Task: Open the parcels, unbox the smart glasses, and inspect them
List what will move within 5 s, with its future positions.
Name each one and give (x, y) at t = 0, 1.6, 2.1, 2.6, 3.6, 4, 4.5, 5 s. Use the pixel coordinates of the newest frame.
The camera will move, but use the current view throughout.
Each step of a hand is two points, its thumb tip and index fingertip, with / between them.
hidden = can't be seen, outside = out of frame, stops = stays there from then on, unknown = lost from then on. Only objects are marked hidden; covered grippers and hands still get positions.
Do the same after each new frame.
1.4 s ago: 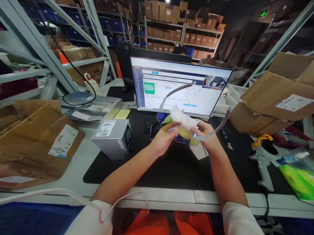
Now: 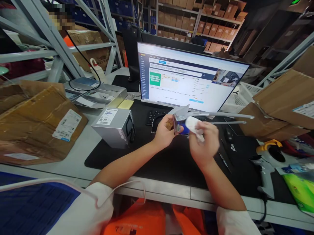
smart glasses with tinted visor lens: (179, 125) (183, 133) (180, 131) (178, 127) (181, 124) (182, 124) (183, 121) (182, 121)
white cleaning wipe: (194, 126) hidden (191, 135) (233, 121) (186, 129) (188, 131) (198, 128) (182, 134)
left hand: (185, 129)/(178, 120) (182, 134)/(186, 123) (182, 128)/(185, 123) (178, 131)/(178, 117) (174, 126)/(176, 117) (172, 124)/(177, 116) (173, 118)/(173, 112) (170, 120)/(173, 114)

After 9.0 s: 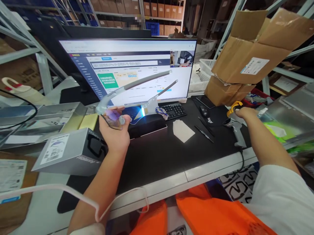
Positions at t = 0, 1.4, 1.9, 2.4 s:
smart glasses with tinted visor lens: (125, 116) (112, 108) (125, 115) (152, 134)
translucent lens protection sheet: hidden (152, 106) (167, 93) (151, 113)
left hand: (129, 114)/(117, 108) (108, 106)/(108, 105) (122, 113)/(119, 103) (150, 135)/(153, 121)
right hand: (234, 109)/(237, 110) (164, 94)/(164, 96) (180, 85)/(180, 87) (156, 112)/(155, 112)

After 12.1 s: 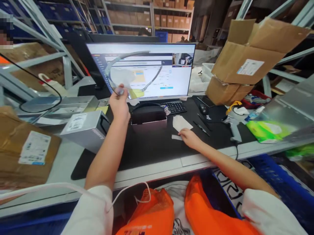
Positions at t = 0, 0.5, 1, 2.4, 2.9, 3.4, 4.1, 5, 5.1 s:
smart glasses with tinted visor lens: hidden (129, 101) (130, 102) (129, 102) (127, 99) (131, 100) (136, 104) stops
translucent lens protection sheet: hidden (126, 86) (129, 87) (127, 85) (125, 84) (128, 82) (133, 82) (129, 81) (129, 81)
small clear plastic sleeve: (177, 137) (176, 142) (177, 142) (178, 141) (178, 132) (179, 121) (180, 106) stops
right hand: (182, 134)/(177, 135) (177, 140)/(177, 142) (177, 143)/(176, 140) (182, 137)/(182, 139) (172, 118)/(178, 122) (176, 107)/(177, 111) (181, 94)/(183, 96) (179, 94)/(176, 94) (180, 95)/(176, 93)

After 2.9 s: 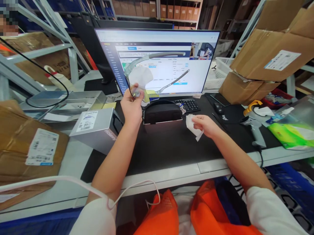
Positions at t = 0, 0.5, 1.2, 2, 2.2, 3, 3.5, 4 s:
smart glasses with tinted visor lens: (142, 95) (148, 96) (154, 101) (155, 103) (155, 102) (159, 105) (168, 119) (174, 127)
translucent lens protection sheet: (140, 77) (145, 74) (153, 74) (150, 73) (149, 73) (152, 76) (163, 89) (183, 102)
small clear plastic sleeve: (199, 134) (203, 122) (205, 104) (209, 103) (206, 102) (209, 105) (210, 107) (231, 120)
left hand: (143, 91)/(138, 84) (150, 94)/(144, 87) (158, 98)/(151, 83) (156, 97)/(149, 80) (157, 97)/(151, 80) (159, 98)/(152, 84) (167, 106)/(161, 96) (183, 121)/(178, 106)
right hand: (192, 118)/(197, 123) (201, 106)/(199, 110) (208, 91)/(207, 92) (205, 90)/(199, 90) (205, 91)/(199, 89) (204, 91)/(198, 90) (198, 96)/(195, 102) (193, 110)/(196, 119)

